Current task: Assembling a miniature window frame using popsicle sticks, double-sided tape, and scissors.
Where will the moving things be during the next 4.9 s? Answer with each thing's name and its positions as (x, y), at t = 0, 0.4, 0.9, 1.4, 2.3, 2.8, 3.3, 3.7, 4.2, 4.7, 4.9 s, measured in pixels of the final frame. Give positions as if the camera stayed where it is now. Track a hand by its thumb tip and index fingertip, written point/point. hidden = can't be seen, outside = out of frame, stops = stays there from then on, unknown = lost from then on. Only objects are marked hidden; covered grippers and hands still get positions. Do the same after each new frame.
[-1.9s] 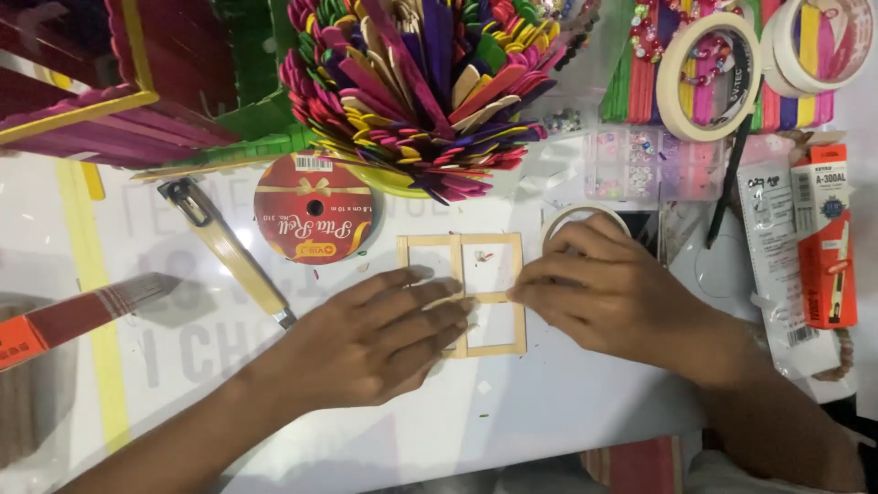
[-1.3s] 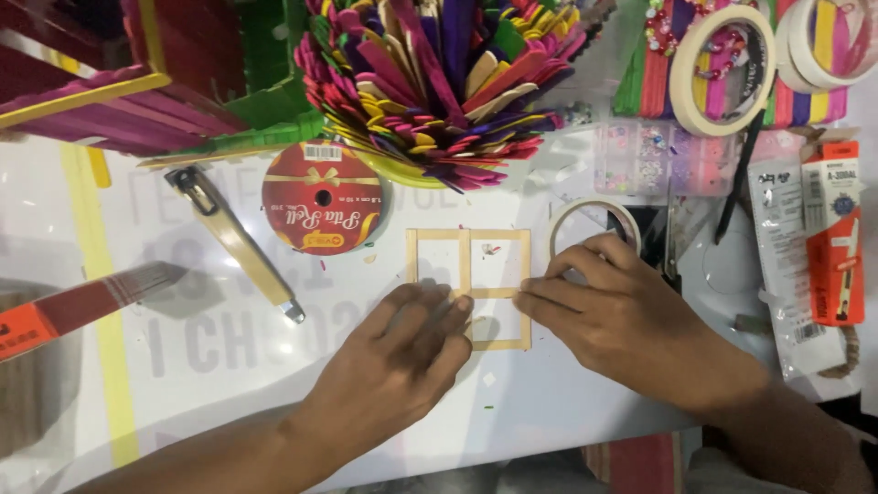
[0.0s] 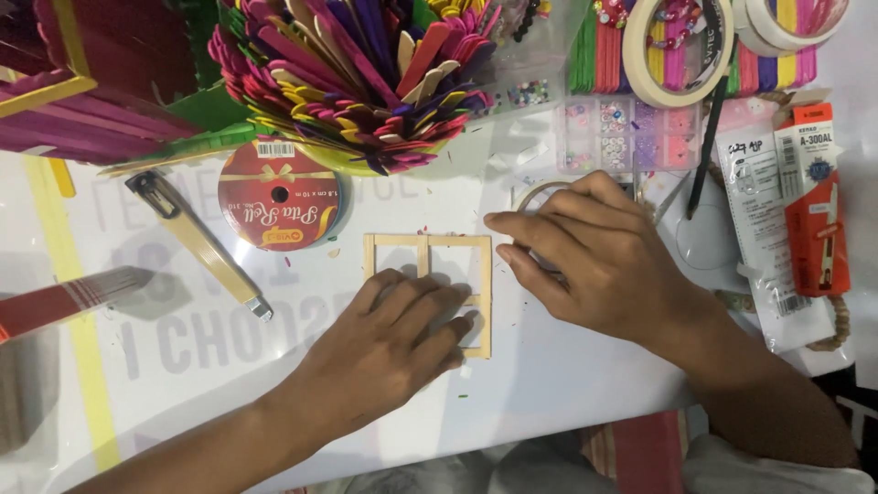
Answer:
wooden popsicle-stick window frame: (427, 296) (419, 290) (417, 274) (410, 297) (438, 342) (424, 328) (419, 338) (421, 341) (426, 357) stops
black-handled scissors: (631, 238) (631, 238) (631, 238) (631, 238) (631, 238) (645, 250) (672, 248) (717, 289) (691, 368) (567, 365) (546, 359)
left hand: (465, 343)/(457, 321) (452, 339)/(439, 333) (374, 350)/(437, 312) (444, 463)/(442, 329) (458, 314)/(452, 322) (438, 298)/(446, 294) (436, 306)/(448, 305) (439, 309)/(438, 310) (441, 344)/(454, 336) (443, 353)/(457, 344) (445, 350)/(461, 339)
right hand: (498, 239)/(494, 220) (492, 298)/(474, 292) (482, 285)/(469, 292) (480, 342)/(467, 346) (580, 259)/(584, 217) (615, 290)/(638, 260) (621, 296)/(673, 248) (713, 351)/(731, 282) (698, 433)/(651, 365) (612, 441)/(584, 349) (580, 426)/(557, 331)

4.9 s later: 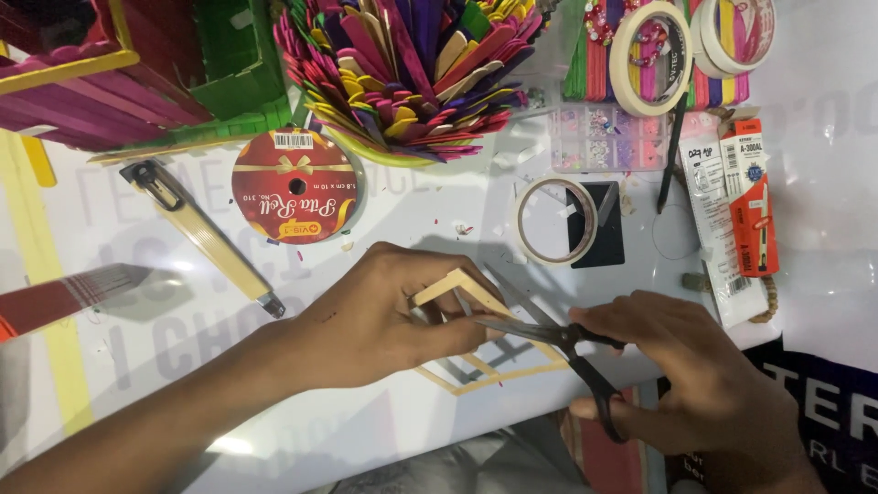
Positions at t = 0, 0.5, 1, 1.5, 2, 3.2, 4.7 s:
wooden popsicle-stick window frame: (473, 339) (478, 326) (474, 322) (476, 320) (479, 330) (462, 309) (496, 265)
black-handled scissors: (565, 338) (557, 330) (561, 326) (561, 328) (562, 339) (666, 251) (652, 190)
left hand: (487, 331)/(501, 320) (485, 324)/(510, 307) (486, 315)/(471, 317) (499, 316)/(482, 316) (502, 333)/(525, 324) (476, 281)/(496, 265) (470, 312)/(469, 294)
right hand: (599, 395)/(571, 313) (593, 392)/(573, 306) (595, 387)/(578, 302) (598, 367)/(579, 304) (594, 400)/(576, 303) (628, 351)/(638, 265) (569, 259)/(599, 211)

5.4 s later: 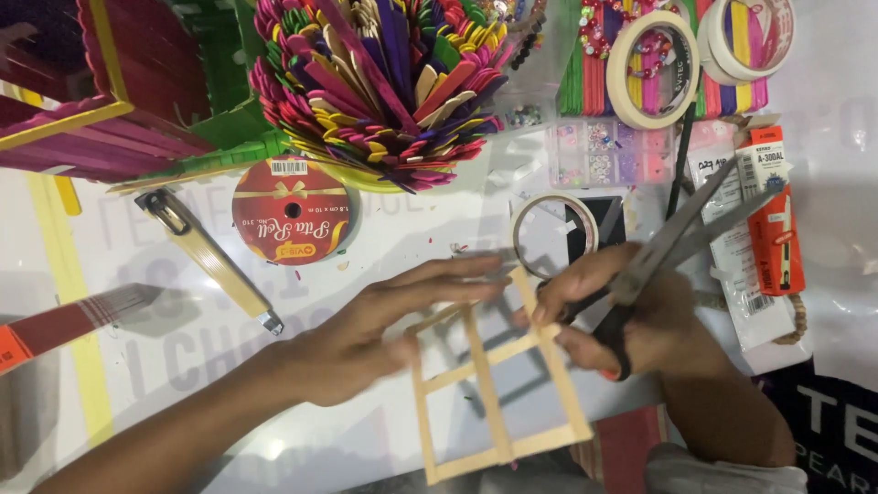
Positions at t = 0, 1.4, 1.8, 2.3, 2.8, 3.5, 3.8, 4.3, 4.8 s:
wooden popsicle-stick window frame: (487, 373) (428, 333) (433, 337) (432, 357) (431, 329) (434, 332) (435, 335) (425, 329) (429, 332)
black-handled scissors: (628, 284) (540, 316) (544, 320) (539, 324) (521, 319) (513, 331) (508, 334) (510, 334) (663, 262)
left hand: (411, 347)/(497, 293) (430, 304)/(419, 291) (426, 297)/(413, 277) (448, 339)/(464, 327) (446, 318)/(438, 324) (448, 335)/(468, 314) (449, 339)/(472, 315) (445, 338)/(472, 317) (443, 318)/(458, 299)
right hand: (554, 343)/(571, 294) (569, 398)/(546, 301) (569, 393)/(555, 311) (575, 403)/(544, 320) (544, 390)/(529, 302) (509, 396)/(528, 308) (496, 389)/(523, 315) (501, 397)/(525, 310) (621, 341)/(674, 170)

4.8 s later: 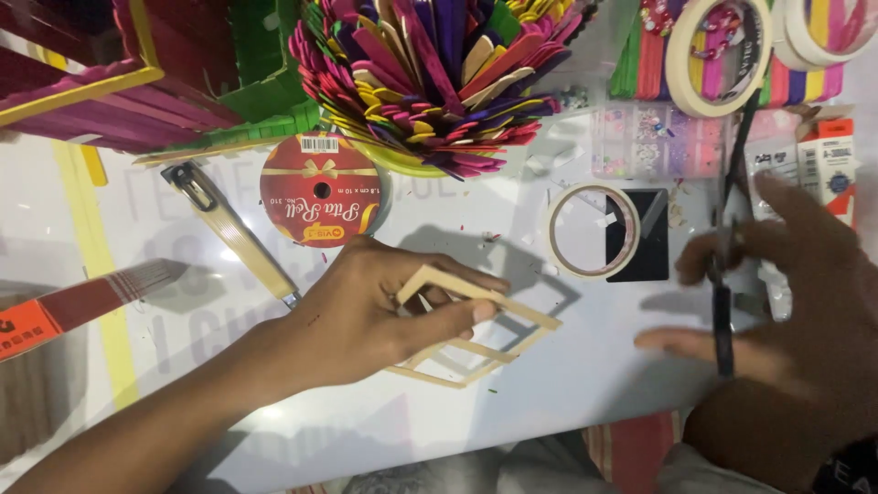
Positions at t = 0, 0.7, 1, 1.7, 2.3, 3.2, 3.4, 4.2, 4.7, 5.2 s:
wooden popsicle-stick window frame: (466, 329) (461, 303) (471, 289) (464, 299) (464, 292) (470, 299) (470, 297) (439, 283) (442, 280) (451, 321)
black-handled scissors: (723, 268) (637, 240) (652, 228) (677, 216) (685, 212) stops
red popsicle stick: hidden hidden hidden hidden hidden hidden hidden hidden (732, 45) (542, 292)
left hand: (483, 316)/(498, 296) (446, 238)/(492, 263) (451, 250)/(485, 201) (458, 262)/(468, 267) (452, 253)/(461, 255) (474, 296)/(478, 295) (441, 326)/(466, 304) (466, 379)/(468, 300) (457, 368)/(449, 305) (451, 352)/(420, 334)
right hand: (663, 347)/(747, 168) (608, 290)/(620, 182) (620, 285)/(670, 164) (677, 242)/(666, 224) (603, 189)/(577, 142) (549, 285)/(552, 244) (547, 270)/(547, 247) (565, 79)/outside outside/(843, 35) (577, 276)/(595, 265)

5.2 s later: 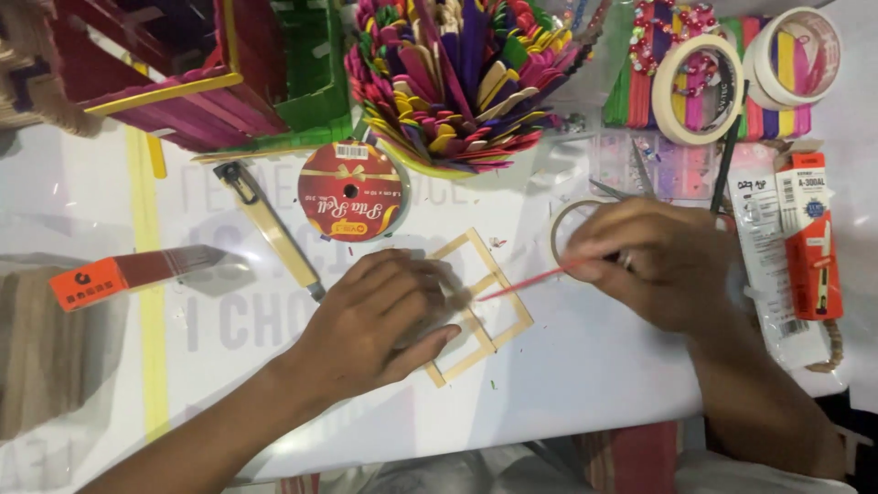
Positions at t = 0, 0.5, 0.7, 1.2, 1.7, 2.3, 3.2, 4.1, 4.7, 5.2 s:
wooden popsicle-stick window frame: (456, 302) (474, 298) (474, 298) (452, 299) (452, 292) (456, 293) (434, 312) (411, 317) stops
red popsicle stick: (538, 279) (518, 283) (540, 239) (575, 196) (565, 189) (568, 200) (573, 212) (688, 158) (500, 66) (458, 76)
left hand: (454, 328)/(427, 312) (491, 303)/(489, 295) (449, 306)/(459, 267) (471, 384)/(469, 320) (477, 351)/(457, 291) (472, 356)/(453, 280) (443, 375)/(439, 302) (367, 175)/(380, 208) (402, 85)/(407, 61) (437, 15)/outside
right hand: (569, 266)/(585, 252) (530, 280)/(535, 272) (578, 244)/(565, 240) (589, 216)/(586, 196) (588, 200)/(588, 193) (584, 207)/(589, 200) (594, 204)/(583, 208) (657, 146)/(632, 145) (499, 60)/(490, 65) (499, 77)/(508, 60)

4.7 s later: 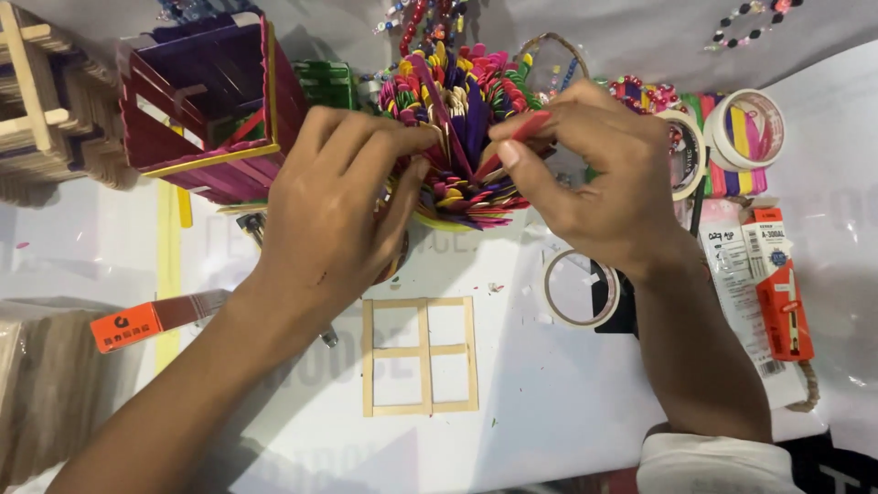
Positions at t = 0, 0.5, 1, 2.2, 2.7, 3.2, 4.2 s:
red popsicle stick: (508, 145) (473, 152) (473, 152) hidden hidden hidden hidden
plain wooden popsicle stick: hidden (493, 150) (505, 142) (504, 143) (563, 193) (554, 237) (483, 299)
left hand: (425, 155)/(429, 137) (455, 104)/(461, 45) (454, 111)/(470, 121) (460, 143)/(449, 144) (515, 238)/(515, 208) (512, 265)/(529, 240) (460, 326)/(475, 291)
right hand: (504, 137)/(496, 140) (502, 146)/(510, 134) (531, 130)/(531, 130) (535, 113)/(543, 122) (579, 184)/(588, 165) (586, 210)/(583, 194) (565, 263)/(540, 243)

